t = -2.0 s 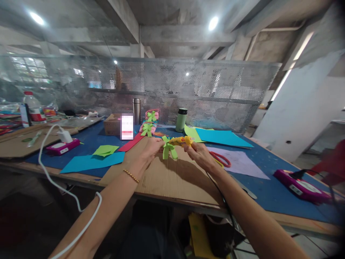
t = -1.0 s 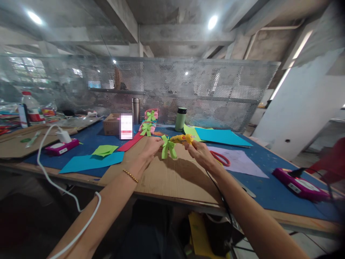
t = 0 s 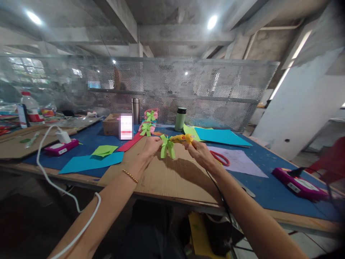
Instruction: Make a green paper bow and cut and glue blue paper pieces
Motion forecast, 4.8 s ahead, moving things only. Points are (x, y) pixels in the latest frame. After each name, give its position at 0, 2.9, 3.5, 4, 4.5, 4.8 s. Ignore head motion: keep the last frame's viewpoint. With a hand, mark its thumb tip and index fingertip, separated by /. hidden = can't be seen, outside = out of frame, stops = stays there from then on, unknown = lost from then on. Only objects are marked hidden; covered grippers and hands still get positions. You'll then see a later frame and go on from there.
yellow glue gun: (183, 140) (186, 157) stops
right hand: (184, 142)/(186, 150) (176, 133)/(172, 134) (173, 140)/(171, 140) (170, 140)/(169, 142) (173, 136)/(171, 138) (176, 135)/(174, 138)

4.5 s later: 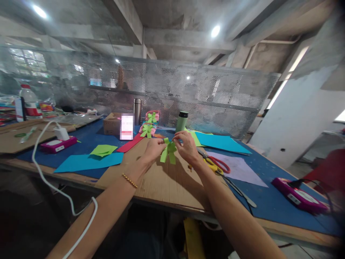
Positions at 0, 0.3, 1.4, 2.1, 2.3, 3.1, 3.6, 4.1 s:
left hand: (167, 146)/(166, 150) (168, 146)/(170, 148) (169, 148)/(174, 150) (170, 147)/(175, 146) (171, 147)/(174, 146) (171, 151)/(175, 142) (172, 145)/(173, 138) (173, 144)/(173, 141)
right hand: (175, 140)/(172, 141) (178, 138)/(176, 141) (176, 147)/(175, 149) (177, 148)/(176, 150) (177, 148)/(176, 151) (174, 148)/(172, 150) (173, 142)/(172, 144) (176, 146)/(172, 139)

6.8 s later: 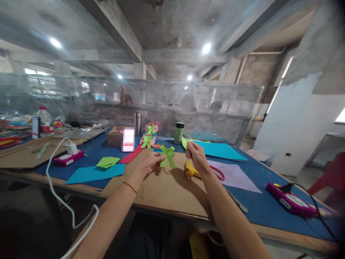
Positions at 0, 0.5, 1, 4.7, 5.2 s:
green paper bow: (168, 155) (172, 158) (175, 173) stops
right hand: (186, 141)/(189, 150) (194, 136)/(196, 145) (193, 141)/(200, 148) (176, 159)/(173, 161) (173, 168)/(171, 167)

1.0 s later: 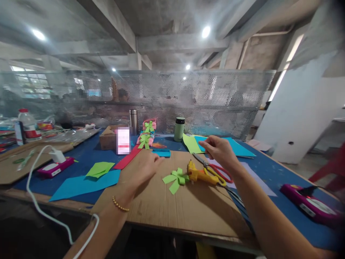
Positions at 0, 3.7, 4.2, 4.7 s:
green paper bow: (176, 178) (176, 178) (176, 177) (173, 155)
right hand: (196, 142)/(205, 150) (177, 161)/(173, 163) (174, 171)/(172, 170) (173, 148)/(169, 148)

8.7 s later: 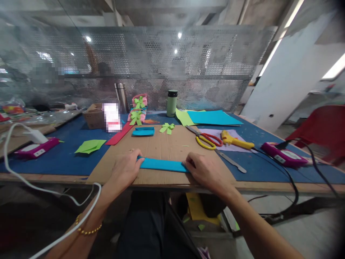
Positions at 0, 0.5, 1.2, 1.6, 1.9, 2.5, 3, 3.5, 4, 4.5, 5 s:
blue paper sheet: (163, 165) (164, 165) (159, 161) (162, 164) (161, 164) (157, 165) (158, 165) (157, 170) (153, 169) stops
metal knife: (233, 163) (233, 163) (233, 163) (233, 163) (233, 163) (233, 163) (230, 159) (249, 166) (225, 198) (217, 201) (214, 209)
left hand: (141, 157)/(141, 160) (139, 157)/(143, 158) (156, 186)/(154, 165) (153, 188)/(152, 164) (147, 184)/(139, 166) (156, 194)/(156, 166) (153, 191)/(156, 167) (154, 195)/(157, 168) (170, 179)/(172, 164) (170, 179)/(168, 161) (171, 180)/(169, 162)
right hand: (187, 161)/(189, 166) (186, 161)/(187, 163) (158, 176)/(157, 169) (170, 190)/(169, 172) (175, 190)/(177, 171) (180, 195)/(182, 174) (236, 162)/(240, 167) (249, 168)/(259, 176) (229, 202)/(222, 204) (220, 203)/(217, 208) (215, 206)/(213, 208)

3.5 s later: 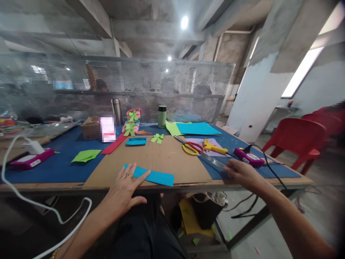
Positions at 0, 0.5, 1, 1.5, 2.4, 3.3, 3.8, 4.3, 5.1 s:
blue paper sheet: (149, 176) (146, 175) (146, 175) (145, 174) (146, 169) (146, 170) (146, 169) (148, 168) (160, 170)
metal knife: (220, 165) (196, 186) (191, 189) (189, 195) (183, 187) (179, 190) (176, 190) (174, 187) (185, 185)
left hand: (145, 196)/(148, 171) (159, 179)/(161, 167) (159, 180)/(158, 165) (159, 181)/(158, 165) (156, 171)/(162, 168) (160, 172)/(162, 168) (158, 169)/(161, 166) (143, 175)/(145, 168) (157, 179)/(159, 168)
right hand: (221, 168)/(229, 173) (201, 190)/(199, 196) (195, 192)/(195, 199) (192, 195)/(192, 200) (182, 186)/(185, 194) (180, 190)/(184, 197) (175, 187)/(180, 195) (174, 185)/(179, 194) (186, 183)/(186, 187)

